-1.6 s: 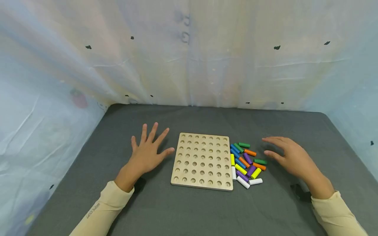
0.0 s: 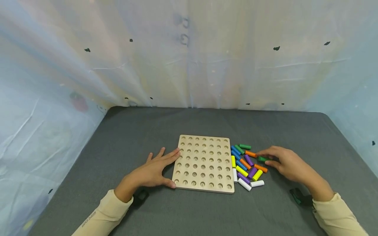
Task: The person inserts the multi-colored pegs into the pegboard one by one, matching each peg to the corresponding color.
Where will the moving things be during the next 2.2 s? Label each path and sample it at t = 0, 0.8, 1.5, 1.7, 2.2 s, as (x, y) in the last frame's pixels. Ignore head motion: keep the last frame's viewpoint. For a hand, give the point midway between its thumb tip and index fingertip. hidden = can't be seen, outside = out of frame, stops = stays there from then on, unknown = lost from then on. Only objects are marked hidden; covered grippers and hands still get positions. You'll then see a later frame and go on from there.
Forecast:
green peg: (263, 159) (265, 154) (261, 150) (252, 145) (224, 138)
right hand: (260, 161) (261, 157) (257, 153) (249, 147) (220, 138)

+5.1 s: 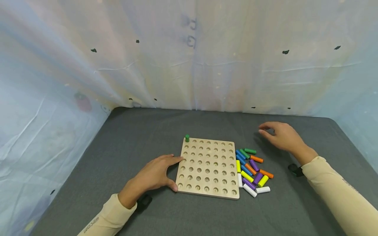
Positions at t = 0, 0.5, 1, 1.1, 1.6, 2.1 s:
green peg: (250, 151) (250, 151) (250, 151) (250, 151) (250, 149) (251, 142)
right hand: (257, 132) (255, 140) (247, 147) (247, 148) (246, 150) (248, 144)

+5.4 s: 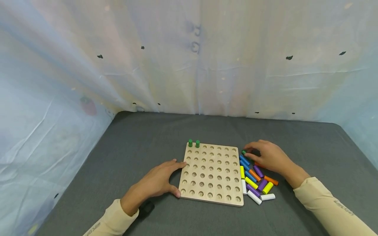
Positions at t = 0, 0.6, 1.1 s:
green peg: (245, 153) (241, 151) (242, 145)
right hand: (243, 154) (239, 151) (240, 146)

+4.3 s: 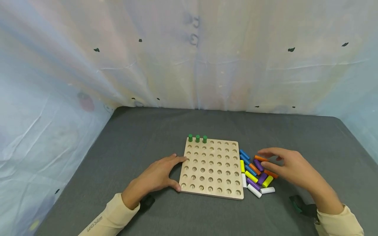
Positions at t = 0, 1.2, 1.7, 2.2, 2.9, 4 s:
orange peg: (271, 174) (271, 173) (271, 172) (272, 170) (253, 154) (210, 147)
right hand: (256, 160) (267, 175) (267, 175) (268, 173) (248, 157) (206, 148)

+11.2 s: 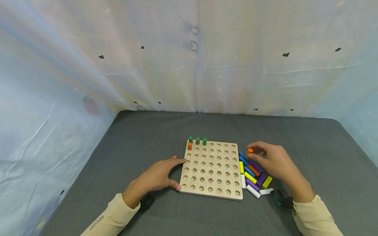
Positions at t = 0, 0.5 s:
orange peg: (250, 152) (223, 149)
right hand: (246, 154) (218, 151)

